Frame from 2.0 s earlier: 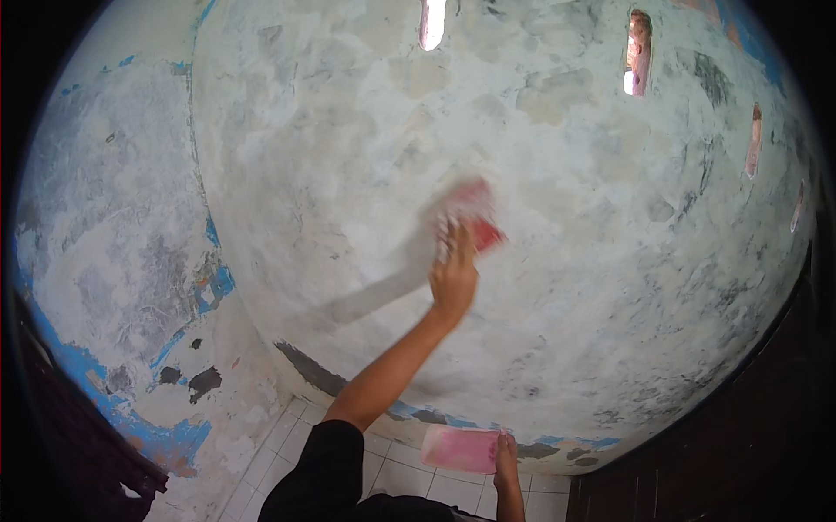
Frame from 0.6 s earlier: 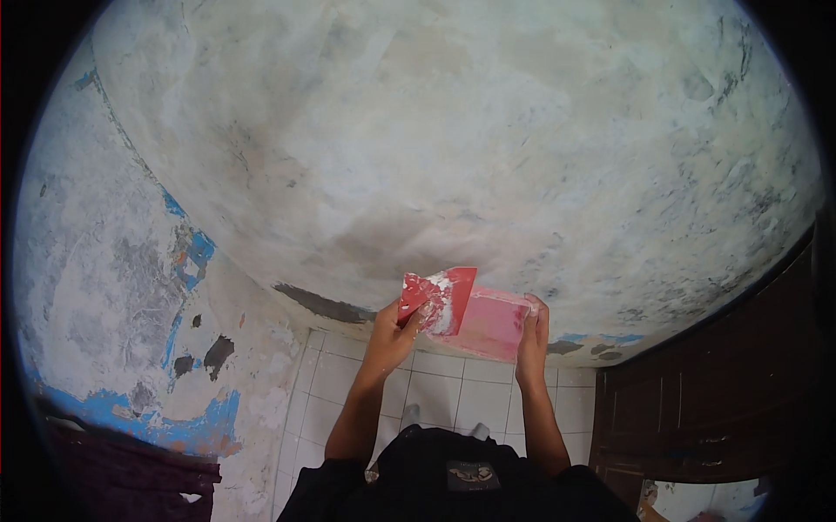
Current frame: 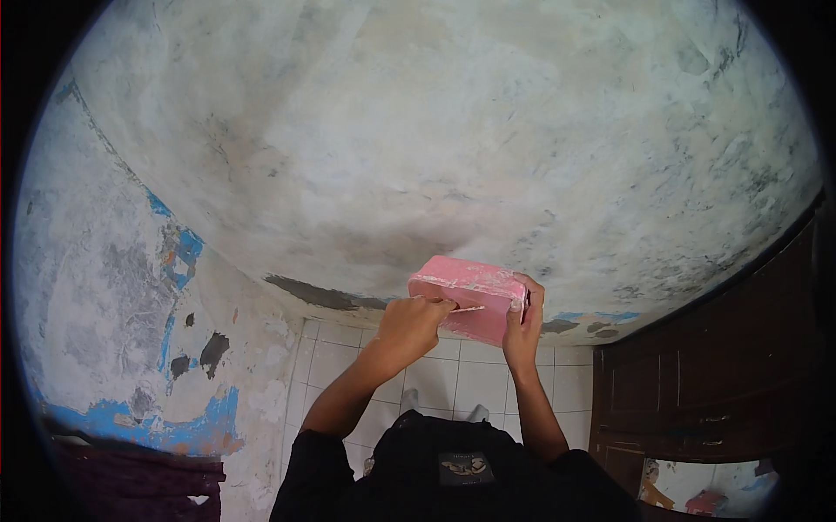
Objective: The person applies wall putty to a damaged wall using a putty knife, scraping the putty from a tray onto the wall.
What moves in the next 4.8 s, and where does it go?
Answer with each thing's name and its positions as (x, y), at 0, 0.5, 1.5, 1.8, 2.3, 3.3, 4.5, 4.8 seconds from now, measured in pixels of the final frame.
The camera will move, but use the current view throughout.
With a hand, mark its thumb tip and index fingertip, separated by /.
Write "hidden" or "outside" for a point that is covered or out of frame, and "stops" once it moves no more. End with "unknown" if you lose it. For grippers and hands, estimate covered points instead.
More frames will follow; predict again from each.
red plastic putty scraper: (458, 309) (465, 305) (429, 285) (311, 174) (354, 137) (330, 112) (354, 141) (310, 88)
pink plastic tray: (470, 298) (479, 299) (495, 317) (492, 330) (490, 328) (484, 333) (487, 350) (487, 352)
left hand: (429, 321)/(449, 308) (442, 317)/(459, 304) (411, 301)/(419, 291) (308, 201)/(304, 182) (365, 173)/(352, 137) (341, 146)/(328, 110) (359, 173)/(341, 133) (333, 128)/(313, 89)
right hand: (512, 297)/(517, 277) (524, 301)/(528, 281) (529, 298)/(535, 290) (528, 311)/(532, 306) (527, 309)/(529, 305) (519, 314)/(522, 309) (519, 325)/(524, 322) (519, 330)/(525, 326)

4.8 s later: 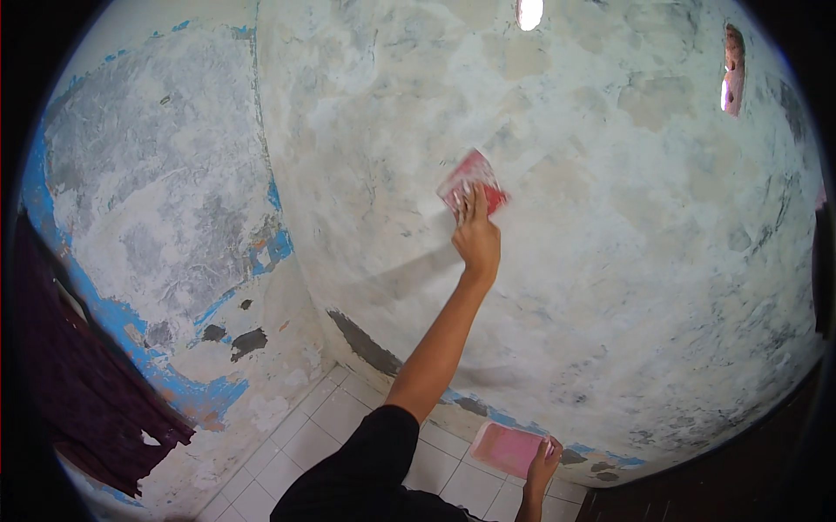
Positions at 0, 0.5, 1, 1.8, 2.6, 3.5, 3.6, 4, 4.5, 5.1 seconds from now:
red plastic putty scraper: (473, 185) (441, 164) (414, 216) (464, 194) (538, 212) (434, 165) (469, 172) (452, 185) (471, 247) (508, 261)
left hand: (476, 224)/(476, 188) (446, 205)/(446, 168) (427, 235)/(411, 211) (465, 233)/(467, 196) (526, 246)/(529, 206) (449, 204)/(434, 173) (478, 216)/(468, 180) (462, 226)/(452, 187) (466, 283)/(462, 244) (505, 286)/(513, 260)

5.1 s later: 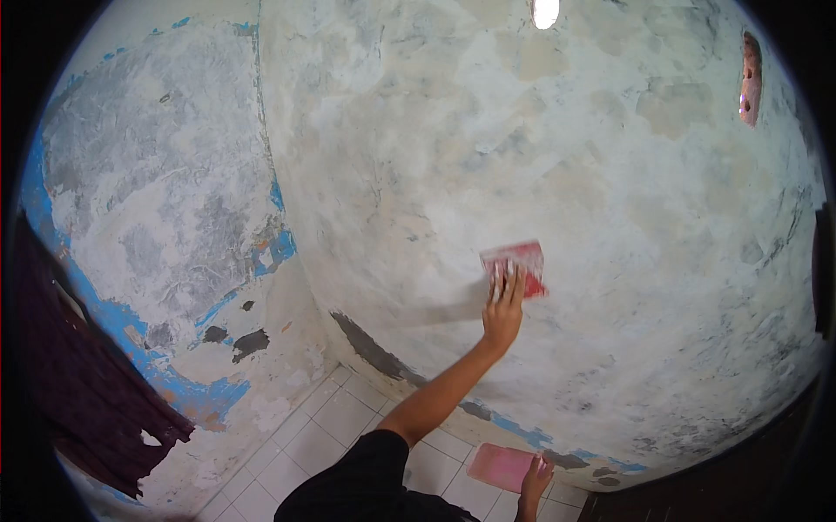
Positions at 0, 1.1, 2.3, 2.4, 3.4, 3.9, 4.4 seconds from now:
red plastic putty scraper: (515, 269) (427, 407) (433, 393) (433, 392) (429, 381) (420, 388) (412, 374)
pink plastic tray: (506, 468) (432, 407) (436, 385) (436, 384) (443, 379) (445, 378) (436, 370)
left hand: (510, 294)/(520, 268) (411, 407)/(421, 405) (417, 388)/(426, 386) (417, 388)/(426, 385) (412, 381)/(419, 374) (405, 387)/(415, 383) (395, 376)/(404, 371)
right hand: (537, 456)/(541, 457) (461, 405)/(466, 397) (470, 382)/(476, 375) (470, 382)/(476, 375) (479, 382)/(489, 377) (475, 381)/(488, 376) (448, 378)/(475, 372)

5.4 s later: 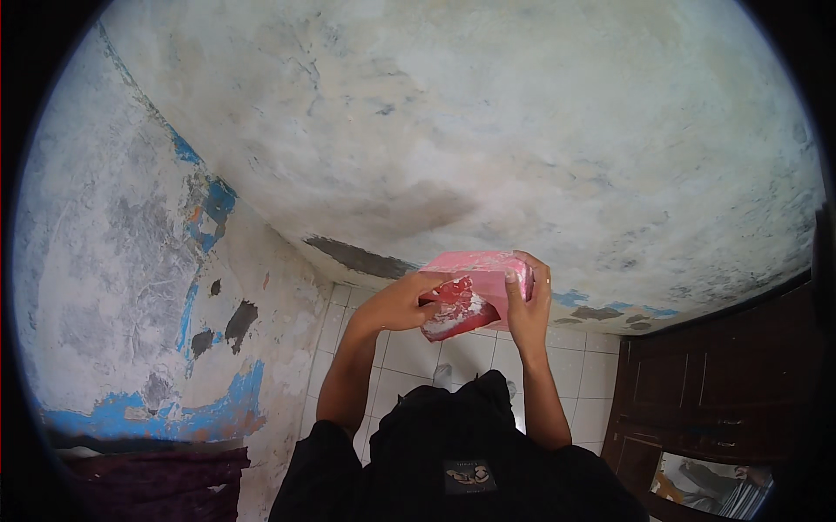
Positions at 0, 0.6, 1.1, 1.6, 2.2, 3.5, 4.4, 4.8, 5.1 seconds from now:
red plastic putty scraper: (457, 308) (388, 182) (398, 129) (357, 141) (389, 113) (408, 130) (443, 134) (502, 166) (382, 134)
pink plastic tray: (478, 284) (520, 315) (535, 326) (522, 323) (536, 333) (547, 324) (541, 323) (537, 326) (534, 322)
left hand: (439, 306)/(451, 290) (390, 209)/(389, 201) (428, 157)/(399, 128) (376, 166)/(352, 149) (418, 151)/(388, 120) (440, 164)/(416, 133) (464, 172)/(435, 141) (500, 201)/(486, 164) (423, 156)/(387, 139)
right hand: (506, 271)/(519, 255) (553, 299)/(562, 290) (569, 310)/(577, 304) (554, 306)/(563, 299) (570, 317)/(576, 313) (574, 298)/(580, 293) (562, 297)/(570, 291) stops

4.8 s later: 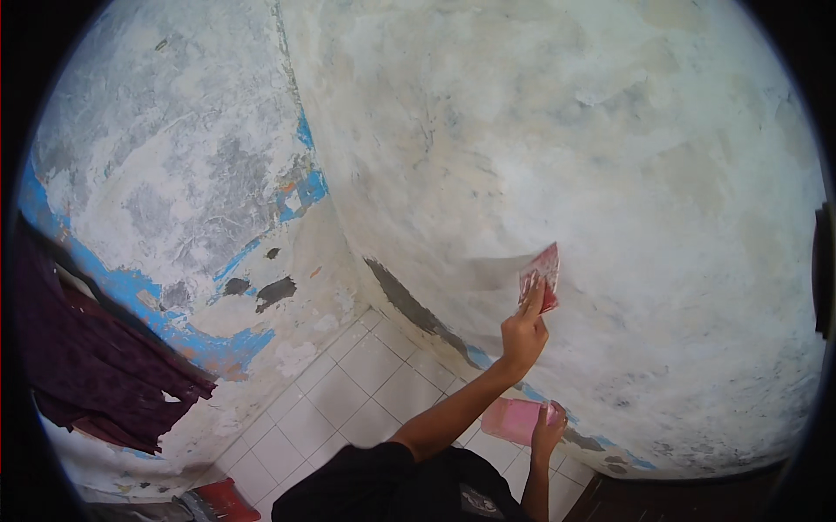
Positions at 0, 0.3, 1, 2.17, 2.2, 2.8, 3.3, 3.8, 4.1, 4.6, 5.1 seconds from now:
red plastic putty scraper: (542, 277) (463, 210) (544, 242) (542, 139) (554, 128) (452, 337) (400, 331) (409, 315) (412, 315) (404, 317) (404, 313)
pink plastic tray: (516, 422) (515, 417) (530, 426) (528, 432) (527, 431) (483, 392) (440, 336) (434, 317) (424, 315) (418, 313) (415, 310)
left hand: (529, 304)/(529, 270) (486, 242)/(465, 216) (550, 283)/(548, 251) (532, 176)/(544, 157) (527, 177)/(540, 157) (443, 346)/(450, 334) (390, 336)/(398, 327) (393, 319)/(406, 311) (397, 322)/(404, 317) (390, 322)/(396, 320) (390, 314)/(395, 311)
right hand: (544, 407)/(555, 405) (544, 404)/(554, 402) (558, 414)/(567, 412) (553, 418)/(563, 415) (552, 417)/(561, 414) (515, 384)/(522, 380) (469, 339)/(482, 330) (453, 327)/(476, 319) (440, 323)/(465, 315) (436, 318)/(461, 313) (432, 318)/(458, 314)

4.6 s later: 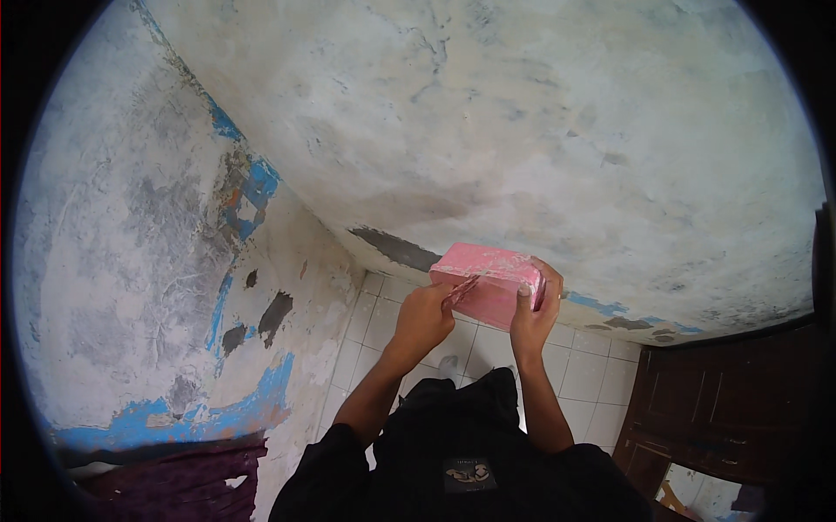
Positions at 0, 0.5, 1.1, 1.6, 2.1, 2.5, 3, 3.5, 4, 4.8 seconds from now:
red plastic putty scraper: (461, 290) (463, 287) (467, 293) (412, 279) (331, 190) (353, 174) (326, 180) (322, 163) (373, 196) (323, 164)
pink plastic tray: (487, 283) (484, 281) (500, 283) (521, 300) (508, 293) (489, 287) (482, 282) (498, 295) (487, 293) (480, 294)
left hand: (447, 303)/(452, 297) (446, 295)/(450, 290) (446, 296)/(458, 282) (394, 287)/(398, 274) (325, 203)/(328, 197) (378, 188)/(353, 170) (341, 191)/(328, 182) (344, 180)/(320, 169) (389, 224)/(372, 202) (349, 188)/(326, 170)
right hand: (515, 282)/(535, 263) (513, 285)/(533, 265) (530, 274)/(541, 256) (559, 284)/(563, 272) (544, 276)/(549, 268) (526, 273)/(535, 267) (511, 262)/(523, 254) (528, 278)/(539, 271) (515, 272)/(527, 265) (509, 277)/(523, 270)

